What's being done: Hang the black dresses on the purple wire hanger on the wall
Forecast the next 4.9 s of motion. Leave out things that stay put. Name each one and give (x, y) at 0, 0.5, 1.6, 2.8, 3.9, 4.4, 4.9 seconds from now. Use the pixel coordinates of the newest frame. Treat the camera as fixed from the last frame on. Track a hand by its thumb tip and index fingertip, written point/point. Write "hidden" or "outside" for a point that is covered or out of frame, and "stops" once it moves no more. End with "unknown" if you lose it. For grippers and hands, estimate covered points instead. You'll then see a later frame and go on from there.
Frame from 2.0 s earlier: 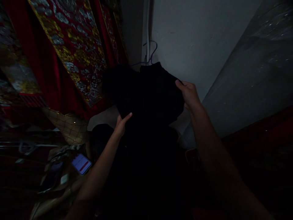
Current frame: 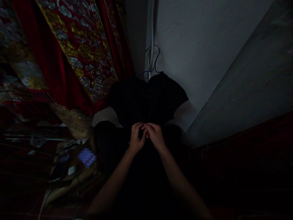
black short-sleeved dress: (145, 142) (147, 136) (142, 136) (145, 145) (155, 135) (152, 133) (157, 128)
purple wire hanger: (151, 76) (151, 76) (151, 76) (151, 76) (154, 75) (153, 75) (169, 59)
left hand: (144, 132)/(143, 125) (145, 129)/(146, 130) (121, 106)/(123, 109) (128, 118)/(124, 118) (128, 78)/(130, 77) (125, 80)/(127, 80) (138, 68)/(140, 71)
right hand: (145, 124)/(143, 129) (153, 87)/(153, 91) (149, 114)/(149, 121) (165, 96)/(165, 100) (189, 82)/(187, 87) (191, 86)/(177, 91) (198, 84)/(194, 83)

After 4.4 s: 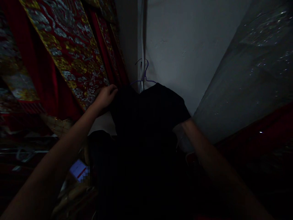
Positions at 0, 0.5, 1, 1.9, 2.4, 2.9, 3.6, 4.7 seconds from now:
black short-sleeved dress: (146, 141) (149, 136) (118, 149) (140, 135) (145, 143) (140, 148) (141, 150) (141, 140)
purple wire hanger: (144, 86) (155, 73) (120, 111) (136, 78) (143, 87) stops
left hand: (118, 90)/(120, 90) (129, 80)/(131, 82) (123, 117)/(123, 120) (132, 108)/(134, 105) (137, 127)/(137, 126) (139, 133)/(134, 127) (140, 135)/(138, 131) (141, 98)/(143, 98)
right hand: (179, 94)/(168, 99) (184, 94)/(181, 93) (152, 118)/(150, 112) (171, 73)/(168, 78) (181, 91)/(178, 93) (140, 129)/(141, 133) (142, 132)/(142, 137) (144, 96)/(144, 102)

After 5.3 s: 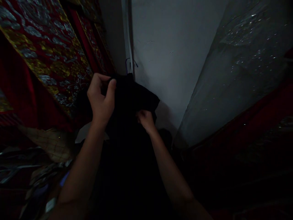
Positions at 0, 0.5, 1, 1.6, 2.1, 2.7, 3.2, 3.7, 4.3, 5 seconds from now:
black short-sleeved dress: (128, 141) (130, 144) (125, 150) (135, 170) (135, 159) (138, 153) (142, 144) (141, 145) (126, 149) (139, 138)
purple wire hanger: (130, 73) (130, 73) (130, 73) (130, 73) (130, 73) (135, 89) (131, 86) (131, 87) (111, 104) (143, 78)
left hand: (115, 81)/(113, 82) (133, 102)/(133, 104) (89, 111)/(86, 114) (133, 120)/(134, 119) (122, 136)/(120, 139) (115, 98)/(118, 93) (105, 89)/(107, 89) (112, 90)/(111, 89) (118, 87)/(122, 93) (107, 105)/(119, 107)
right hand: (137, 109)/(136, 115) (133, 99)/(133, 109) (131, 126)/(133, 133) (130, 127)/(129, 127) (144, 100)/(145, 104) (150, 101)/(150, 104) (162, 83)/(160, 90) (164, 94)/(155, 98) (139, 125)/(133, 113) (158, 99)/(164, 84)

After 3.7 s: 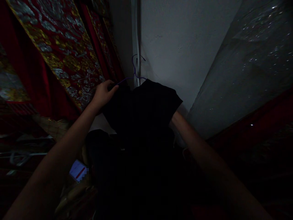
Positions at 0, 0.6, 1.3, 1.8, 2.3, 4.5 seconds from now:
black short-sleeved dress: (144, 141) (130, 144) (143, 134) (144, 139) (137, 144) (133, 142)
purple wire hanger: (137, 84) (118, 99) (149, 75) (141, 84) stops
left hand: (118, 86)/(117, 86) (124, 84)/(127, 89) (113, 101)/(124, 104) (131, 120)/(129, 118) (132, 124)/(130, 122) (104, 105)/(106, 110)
right hand: (169, 92)/(160, 95) (144, 121)/(138, 110) (163, 97)/(169, 82) (154, 111)/(155, 108) (139, 130)/(139, 135) (140, 118)/(140, 124)

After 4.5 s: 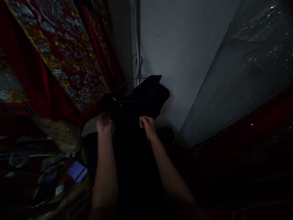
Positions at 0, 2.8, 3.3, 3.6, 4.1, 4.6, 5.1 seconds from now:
black short-sleeved dress: (133, 142) (143, 140) (148, 141) (124, 151) (133, 140) (140, 141) (139, 147)
purple wire hanger: (139, 84) (140, 84) (142, 80) (125, 111) (129, 83) (138, 83) (137, 84)
left hand: (103, 105)/(106, 110) (114, 89)/(114, 89) (133, 79)/(136, 85) (130, 114)/(131, 115) (115, 81)/(113, 79) (136, 123)/(139, 119) (139, 129)/(133, 117)

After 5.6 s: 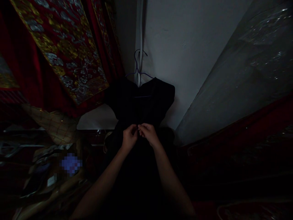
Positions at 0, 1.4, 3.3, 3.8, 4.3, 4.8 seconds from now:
black short-sleeved dress: (139, 145) (139, 120) (126, 131) (131, 122) (133, 128) (136, 136)
left hand: (137, 130)/(138, 128) (140, 83)/(141, 86) (99, 89)/(100, 87) unknown
right hand: (138, 125)/(139, 130) (143, 95)/(140, 101) (131, 116)/(133, 121) (137, 121)/(140, 127) (136, 121)/(138, 127) (135, 128)/(136, 121)

